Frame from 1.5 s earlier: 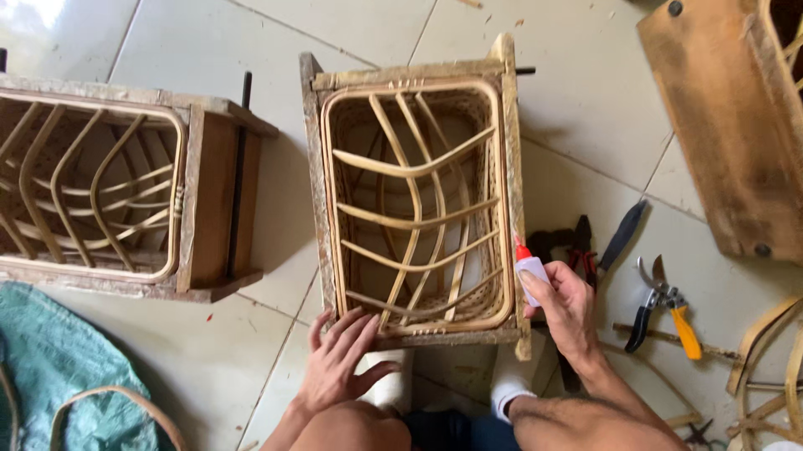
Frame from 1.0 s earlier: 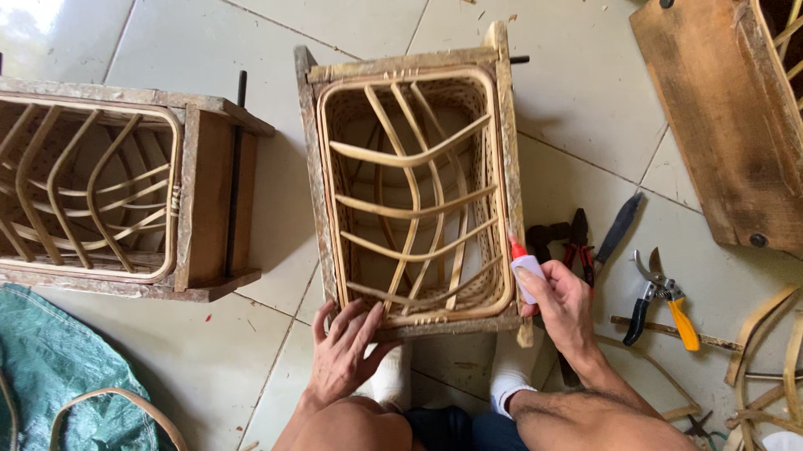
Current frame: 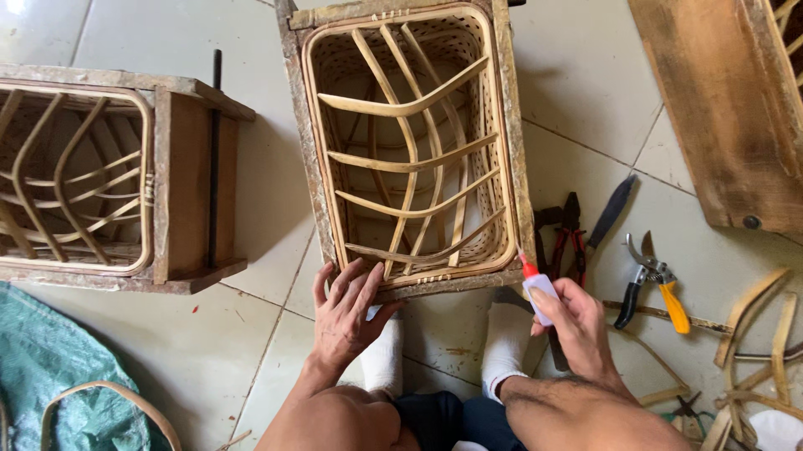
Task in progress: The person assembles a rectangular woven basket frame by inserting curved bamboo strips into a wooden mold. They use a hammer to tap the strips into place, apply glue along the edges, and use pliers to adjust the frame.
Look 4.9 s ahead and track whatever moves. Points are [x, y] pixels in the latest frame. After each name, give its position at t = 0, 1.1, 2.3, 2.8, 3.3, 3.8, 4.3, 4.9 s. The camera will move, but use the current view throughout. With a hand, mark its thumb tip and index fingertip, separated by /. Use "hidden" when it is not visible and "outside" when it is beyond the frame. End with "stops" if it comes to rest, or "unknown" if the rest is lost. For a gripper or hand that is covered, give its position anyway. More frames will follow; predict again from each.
small white glue bottle with red nozzle: [538, 291] [535, 279] [440, 283] [418, 288] [360, 235] [322, 234] [317, 166] [302, 111]
left hand: [398, 301]/[379, 262] [359, 278]/[328, 248] [323, 284]/[322, 254] [322, 285]/[319, 256] [322, 285]/[319, 257] [325, 283]/[318, 255] [328, 278]/[319, 251] [331, 276]/[321, 249]
right hand: [539, 294]/[535, 299] [545, 297]/[543, 260] [458, 298]/[443, 265] [439, 304]/[421, 274] [387, 213]/[354, 210] [335, 225]/[319, 216] [326, 140]/[306, 144] [310, 89]/[292, 90]

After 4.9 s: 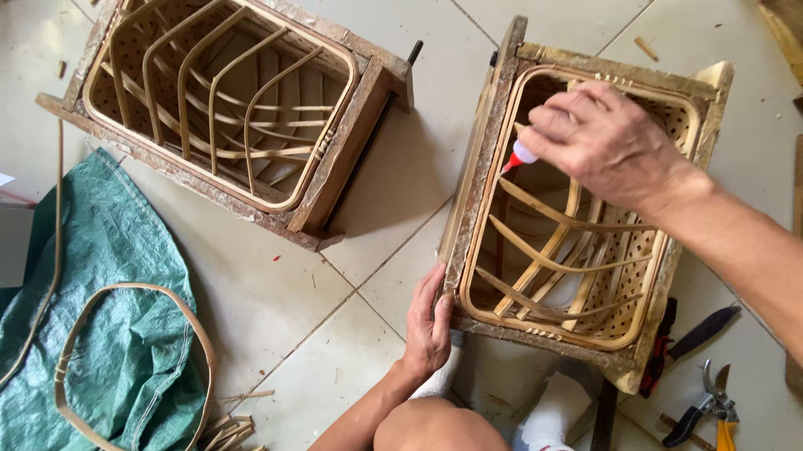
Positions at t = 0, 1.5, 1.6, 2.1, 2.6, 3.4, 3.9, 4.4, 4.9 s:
small white glue bottle with red nozzle: [524, 152] [567, 53] [600, 50] [610, 72] [640, 83] [704, 100] [761, 117] [758, 135] [706, 202]
left hand: [444, 298]/[444, 268] [450, 299]/[449, 265] [451, 299]/[449, 265] [453, 299]/[453, 266] [459, 301]/[452, 264] [494, 349]/[455, 255] [485, 348]/[453, 257] [483, 347]/[446, 257] [479, 343]/[443, 259]
right hand: [545, 138]/[528, 131] [586, 32]/[592, 29] [613, 52]/[618, 34] [626, 81]/[630, 59] [657, 99]/[663, 75] [714, 111]/[725, 87] [757, 133]/[777, 110] [751, 158]/[772, 133] [719, 202]/[699, 215]

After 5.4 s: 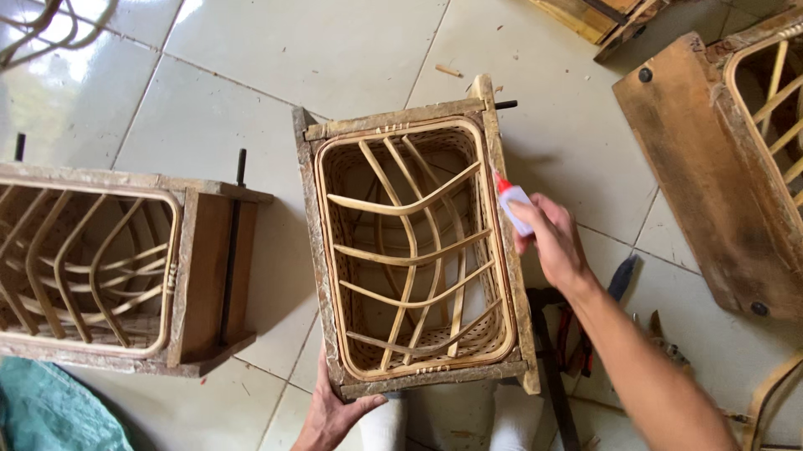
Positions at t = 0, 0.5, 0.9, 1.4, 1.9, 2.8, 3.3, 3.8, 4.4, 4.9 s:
small white glue bottle with red nozzle: [514, 204] [517, 237] [520, 253] [526, 309] [536, 359] [555, 394] [543, 382] [533, 385] [498, 390] [462, 388]
right hand: [518, 205]/[515, 217] [522, 242]/[521, 252] [524, 253]/[523, 264] [531, 311]/[529, 319] [540, 362]/[534, 365] [556, 412]/[562, 375] [562, 403]/[551, 366] [549, 407]/[540, 369] [515, 411]/[504, 372] [478, 404]/[465, 372]

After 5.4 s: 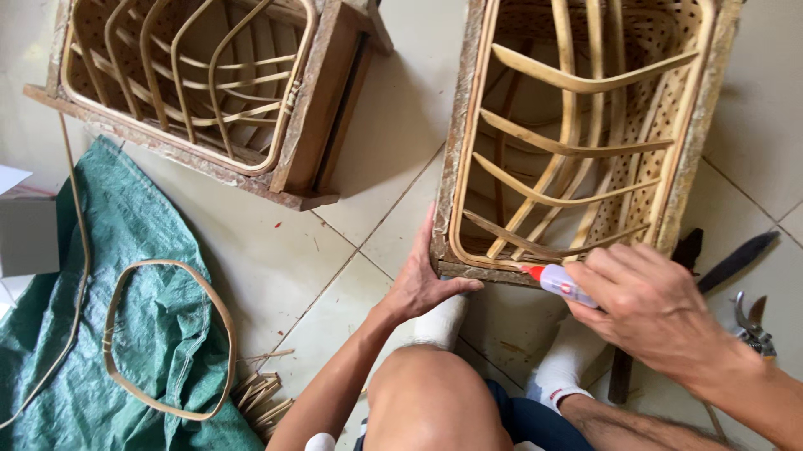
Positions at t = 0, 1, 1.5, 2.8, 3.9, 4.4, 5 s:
small white glue bottle with red nozzle: [560, 282] [482, 199] [482, 149] outside outside [775, 131] [696, 191]
left hand: [479, 289]/[430, 201] [480, 293]/[431, 201] [486, 288]/[435, 198] [499, 282]/[443, 190] [496, 276]/[450, 187] [471, 257]/[442, 193] [432, 262]/[419, 203]
right hand: [567, 303]/[570, 266] [516, 179]/[486, 169] [499, 131]/[494, 122] outside outside [738, 149]/[744, 133] [685, 199]/[684, 186]

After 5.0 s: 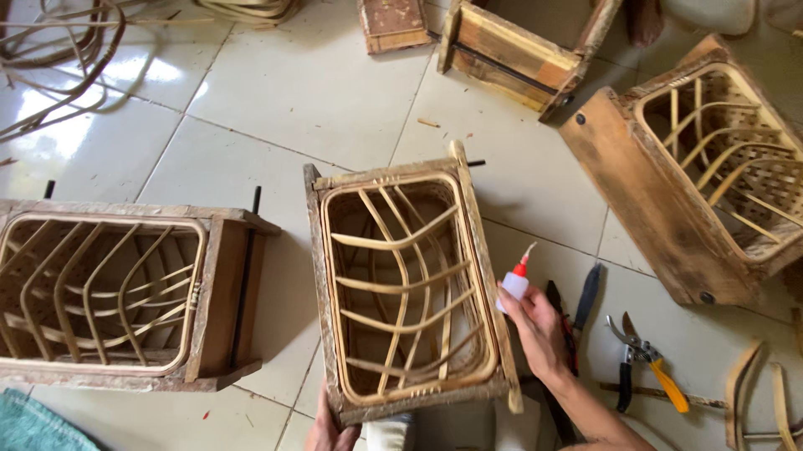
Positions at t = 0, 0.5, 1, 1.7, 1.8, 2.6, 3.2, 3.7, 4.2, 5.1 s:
small white glue bottle with red nozzle: [513, 287] [511, 257] [447, 202] [427, 192] [443, 190] [479, 190] [496, 269] [498, 282] [503, 300] [594, 350]
left hand: [358, 412]/[332, 361] [357, 431]/[329, 378] [355, 432]/[328, 375] [360, 443]/[333, 378] [359, 444]/[334, 376] [354, 442]/[324, 385] [347, 434]/[308, 379] [340, 440]/[311, 418] outside outside
right hand: [507, 296]/[508, 285] [506, 276]/[511, 254] [446, 221]/[450, 191] [439, 204]/[434, 185] [451, 203]/[446, 182] [487, 202]/[487, 184] [491, 284]/[493, 275] [497, 286]/[493, 280] [491, 307]/[504, 295] [583, 361]/[589, 333]

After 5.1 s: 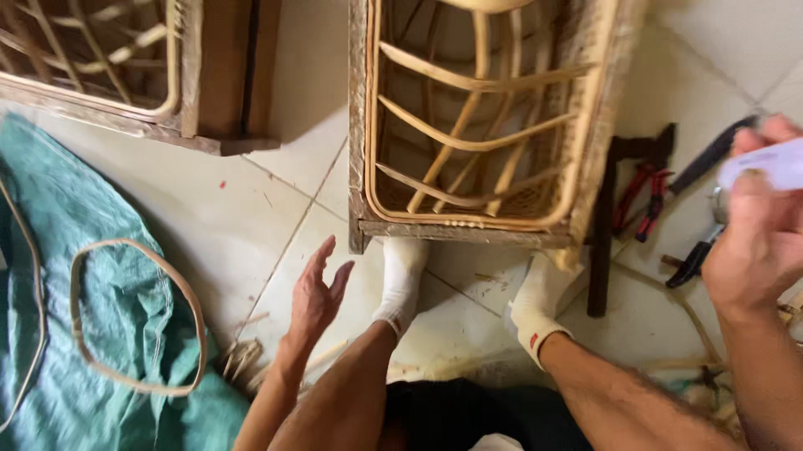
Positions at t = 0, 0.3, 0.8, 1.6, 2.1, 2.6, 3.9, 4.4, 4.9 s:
small white glue bottle with red nozzle: [768, 167] [769, 302] outside hidden hidden [572, 189] [552, 258] [593, 267] [627, 271]
left hand: [351, 268]/[332, 241] [394, 320]/[393, 295] [402, 355]/[406, 335] outside [353, 316]/[349, 310] [396, 285]/[387, 264] [405, 244]/[377, 216] stops
right hand: [739, 178]/[771, 142] [740, 320]/[760, 304] outside [612, 275]/[623, 269] [531, 257]/[543, 248] [574, 233]/[593, 207] [554, 279]/[555, 243] [593, 290]/[600, 254] [632, 293]/[644, 253]

